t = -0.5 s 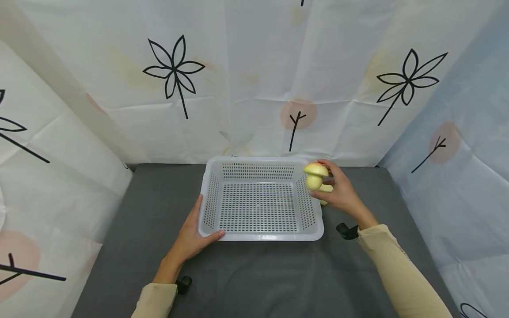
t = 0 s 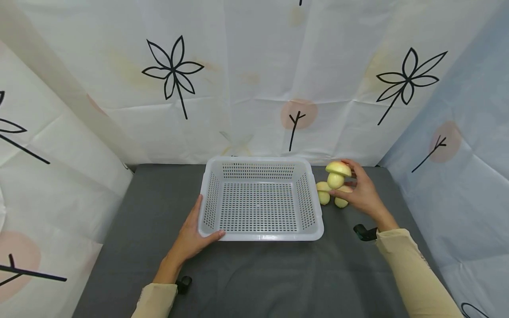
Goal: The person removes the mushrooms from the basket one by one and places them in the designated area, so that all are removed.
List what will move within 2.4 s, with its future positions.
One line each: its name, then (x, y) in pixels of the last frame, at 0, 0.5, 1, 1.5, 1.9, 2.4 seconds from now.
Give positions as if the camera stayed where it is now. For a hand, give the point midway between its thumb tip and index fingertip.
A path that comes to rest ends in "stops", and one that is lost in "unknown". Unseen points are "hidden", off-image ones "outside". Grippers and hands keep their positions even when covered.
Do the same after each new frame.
pale yellow toy mushroom: (338, 173) (355, 178) (366, 186) (368, 195) (366, 197) (365, 198)
right hand: (335, 176) (354, 180) (367, 189) (368, 198) stops

